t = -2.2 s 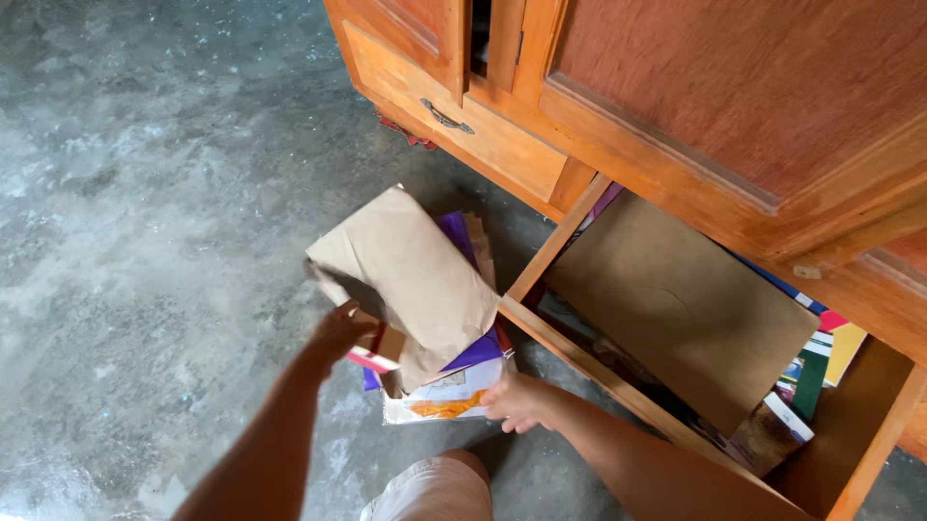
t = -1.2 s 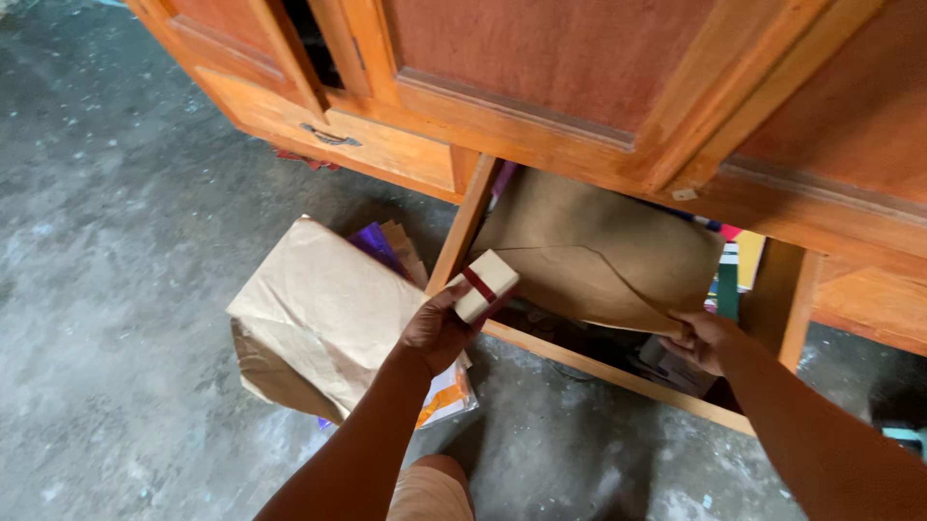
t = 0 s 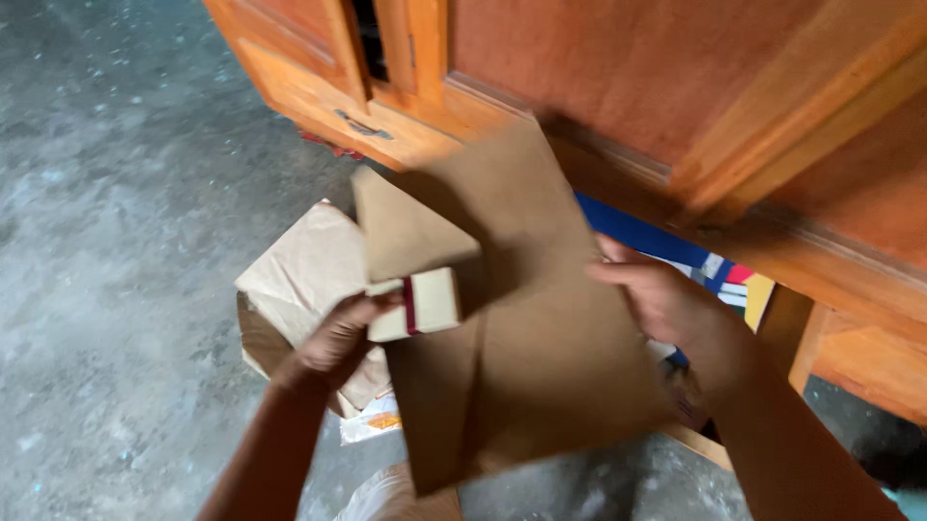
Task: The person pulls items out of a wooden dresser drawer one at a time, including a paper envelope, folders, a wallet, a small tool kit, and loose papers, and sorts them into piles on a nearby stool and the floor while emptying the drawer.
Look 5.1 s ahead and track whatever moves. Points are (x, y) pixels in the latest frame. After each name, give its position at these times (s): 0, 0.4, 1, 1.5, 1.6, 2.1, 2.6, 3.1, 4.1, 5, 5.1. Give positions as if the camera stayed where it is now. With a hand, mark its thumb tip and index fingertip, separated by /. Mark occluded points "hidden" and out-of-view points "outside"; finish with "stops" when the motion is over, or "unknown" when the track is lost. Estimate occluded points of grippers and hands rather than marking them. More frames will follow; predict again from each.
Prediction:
small cream box with red band: (413, 304) (286, 288) (481, 303) (502, 318) (495, 307) (502, 302) (488, 304) (490, 322) (478, 325) (396, 332) (369, 332)
large brown envelope: (514, 311) (339, 270) (338, 308) stops
black and white tool kit package: hidden (593, 271) (608, 300) (574, 300) (565, 299) (523, 417) (511, 427) stops
white documents in plastic sleeves: hidden (637, 298) (637, 298) (637, 298) (637, 298) (637, 298) (580, 295) (589, 305) (567, 323) (443, 261) (399, 271)
left hand: (384, 299)/(412, 286) (276, 286)/(289, 283) (465, 297)/(463, 296) (485, 305)/(493, 315) (474, 297)/(483, 303) (479, 295)/(483, 292) (474, 313)/(472, 291) (476, 317)/(478, 319) (452, 286)/(475, 299) (368, 287)/(394, 299) (334, 294)/(362, 305)
right hand: (596, 267)/(567, 223) (401, 240)/(393, 208) (615, 344)/(662, 317) (593, 330)/(602, 322) (598, 338)/(597, 328) (581, 436)/(584, 423) (569, 329)/(606, 303) (616, 304)/(627, 292) (593, 335)/(602, 317) (491, 280)/(492, 265) (441, 285)/(440, 265)

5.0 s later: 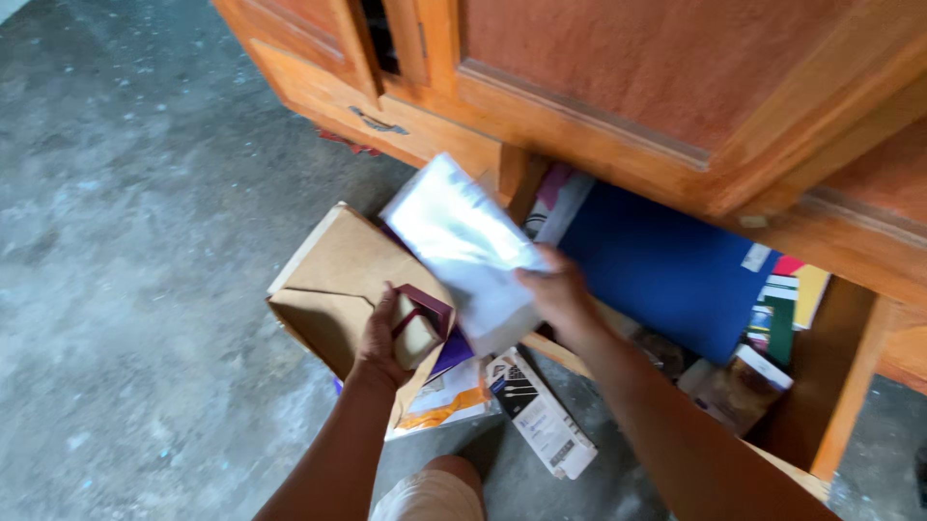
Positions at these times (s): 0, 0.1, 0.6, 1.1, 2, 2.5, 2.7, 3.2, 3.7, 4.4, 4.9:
small cream box with red band: (417, 330) (390, 330) (420, 336) (484, 333) (574, 433) stops
white documents in plastic sleeves: (463, 253) (417, 266) (363, 321) stops
blue folder with papers: (663, 268) (663, 268) (663, 268) (674, 280) (686, 306) (674, 333) (675, 348) (734, 359) (635, 365) (652, 368) (793, 246)
left hand: (388, 283)/(414, 294) (354, 291)/(383, 300) (390, 297)/(409, 307) (477, 303)/(492, 309) (540, 411)/(531, 406) (560, 289)/(563, 295) (570, 294)/(575, 302) (549, 360)/(547, 338) (530, 348)/(532, 331) (497, 266)/(521, 265) (596, 240)/(601, 221)
right hand: (514, 271)/(515, 255) (462, 278)/(461, 258) (602, 283)/(601, 273) (695, 311)/(706, 317) (692, 361)/(684, 354) (674, 396)/(668, 400) (690, 401)/(674, 428) (910, 376)/(863, 382) (718, 376)/(712, 358) (658, 354)/(653, 331) (763, 308)/(782, 269)

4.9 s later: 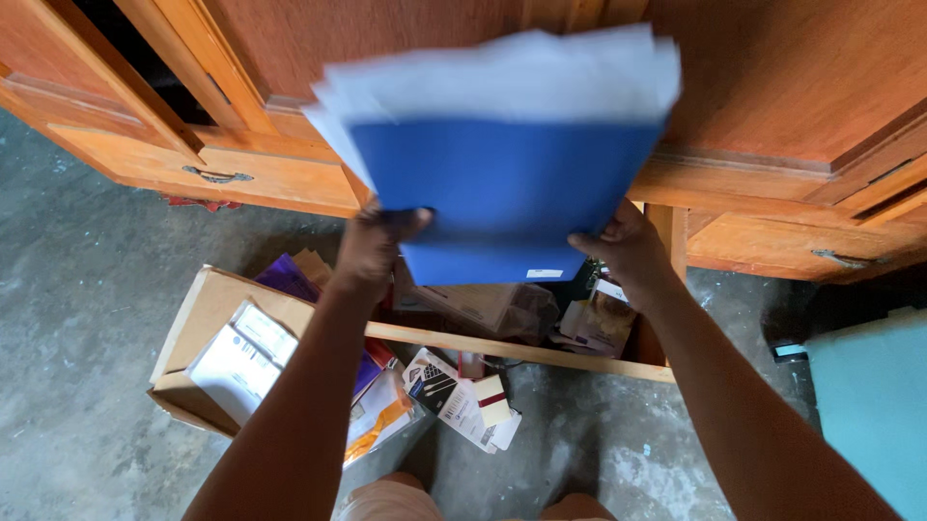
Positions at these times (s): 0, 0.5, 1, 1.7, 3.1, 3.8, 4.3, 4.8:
blue folder with papers: (500, 181) (514, 245) (335, 214) (207, 358) (245, 379) stops
long black wallet: (561, 266) (561, 266) (561, 266) (561, 266) (549, 271) (549, 251) (526, 270) (506, 248)
left hand: (427, 222)/(428, 205) (455, 254)/(447, 251) (312, 274)/(312, 265) (214, 409)/(222, 416) (446, 343)/(415, 312) (543, 313)/(500, 244) (547, 281)/(517, 252) (456, 250)/(482, 250)
right hand: (573, 239)/(578, 203) (560, 259)/(571, 243) (427, 236)/(421, 216) (281, 316)/(270, 291) (527, 288)/(547, 268) (576, 221)/(588, 214) (558, 236)/(547, 219) (569, 241)/(569, 205)

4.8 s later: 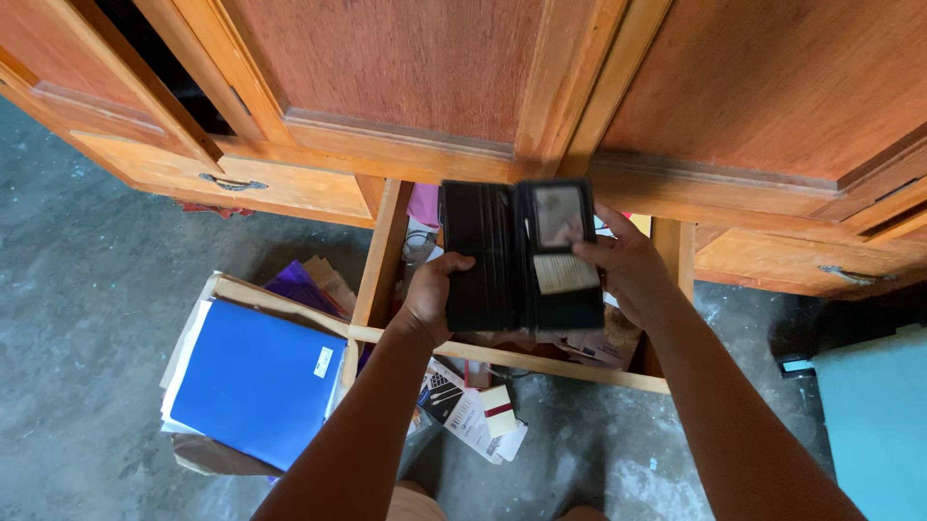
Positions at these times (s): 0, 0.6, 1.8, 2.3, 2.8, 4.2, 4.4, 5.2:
long black wallet: (519, 256) (511, 235) (519, 228) (509, 242) (496, 243) (491, 236) (482, 261) (482, 249)
left hand: (468, 257)/(493, 257) (466, 251)/(487, 246) (475, 245)/(489, 238) (472, 250)/(486, 230) (474, 251)/(492, 246) (470, 268)/(433, 231) (456, 265)/(431, 244) (474, 284)/(474, 275)
right hand: (579, 250)/(579, 215) (566, 259)/(590, 201) (575, 251)/(587, 246) (564, 258)/(571, 252) (545, 259)/(543, 248) (521, 253)/(542, 210) (512, 239)/(535, 201) (535, 222)/(523, 222)

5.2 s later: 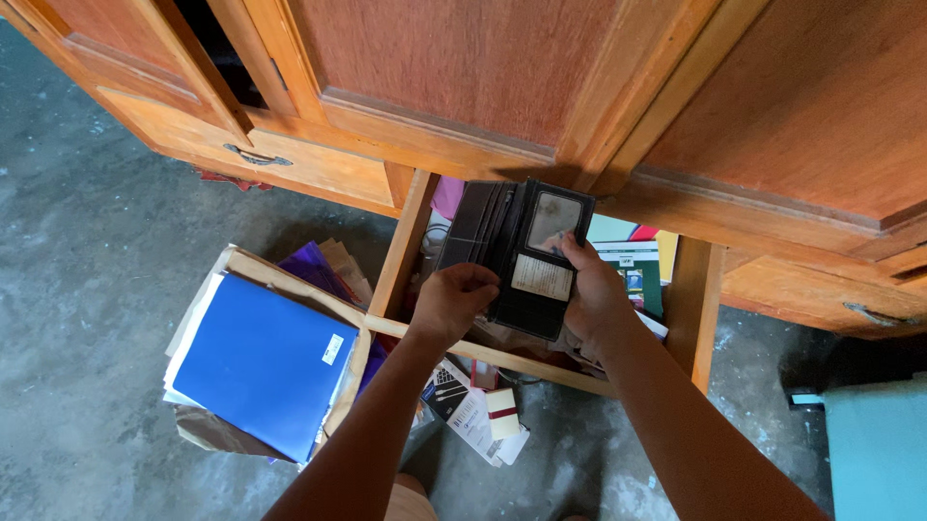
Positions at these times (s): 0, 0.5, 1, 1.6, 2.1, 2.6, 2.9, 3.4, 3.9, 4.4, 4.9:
long black wallet: (517, 258) (510, 291) (531, 314) (538, 295) (454, 279) (298, 326) (307, 341) (307, 349) stops
small white booklet with brown picture: (640, 332) (640, 332) (640, 332) (640, 332) (640, 332) (640, 332) (640, 332) (631, 341) (618, 345) (599, 309) (493, 316)
dark green booklet with yellow edge: (634, 278) (634, 278) (634, 278) (634, 278) (634, 278) (634, 278) (634, 278) (634, 278) (634, 278) (634, 278) (621, 294)
left hand: (498, 289)/(498, 279) (488, 291)/(492, 285) (511, 322)/(512, 310) (498, 306)/(499, 306) (450, 285)/(451, 264) (303, 344)/(274, 338) (332, 336)/(326, 341) (516, 299)/(490, 260) (507, 351)/(499, 334) (530, 341)/(532, 344) (471, 295)/(481, 287)
right hand: (568, 233)/(555, 231) (522, 306)/(534, 258) (546, 323)/(548, 317) (557, 287)/(553, 281) (482, 258)/(466, 274) (475, 308)/(469, 314) (560, 328)/(556, 330) (630, 341)/(632, 336) (617, 346)/(620, 299) (622, 313)/(624, 304) (624, 299)/(634, 297)

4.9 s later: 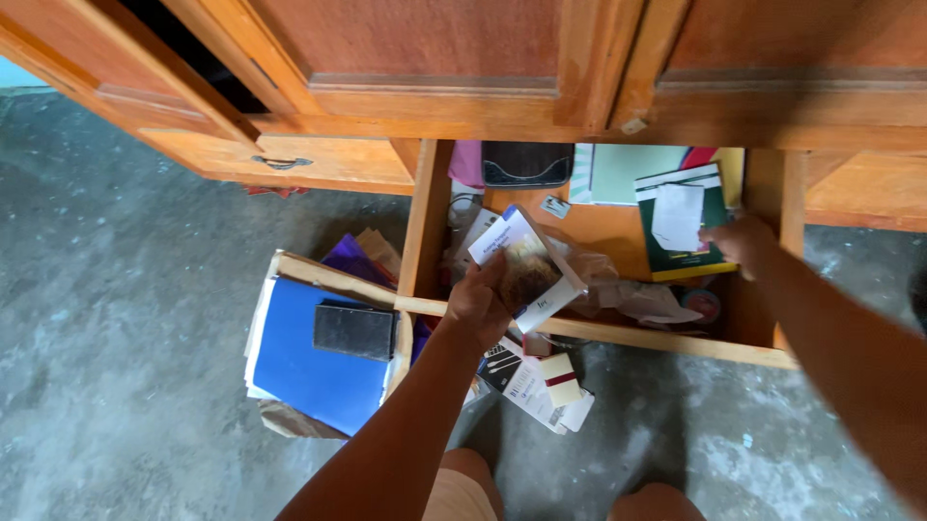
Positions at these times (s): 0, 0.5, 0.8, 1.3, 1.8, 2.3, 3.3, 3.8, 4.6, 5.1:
small white booklet with brown picture: (524, 269) (532, 271) (519, 269) (542, 269) (530, 275) (528, 269) (518, 271) (524, 265) (493, 264) (477, 254)
dark green booklet with yellow edge: (685, 224) (648, 251) (642, 256) (639, 270) (609, 276) (694, 229) (546, 259) (553, 256) (530, 246) (512, 243)
mint notebook with red and yellow curves: (652, 171) (652, 171) (652, 171) (652, 171) (652, 171) (652, 171) (636, 221) (597, 239) (756, 141) (538, 238)
left hand: (498, 251)/(511, 241) (503, 251)/(526, 254) (491, 247)/(518, 248) (510, 246)/(536, 247) (505, 247)/(530, 254) (504, 238)/(531, 241) (498, 241)/(524, 241) (509, 234)/(530, 229) (474, 240)/(503, 223) (478, 243)/(476, 220)
right hand: (690, 230)/(704, 226) (656, 248)/(685, 211) (667, 284)/(698, 279) (661, 283)/(689, 268) (633, 297)/(657, 294) (701, 245)/(711, 250) (647, 257)/(634, 261) (615, 334)/(610, 290) (806, 162)/(803, 132) (556, 206)/(546, 190)

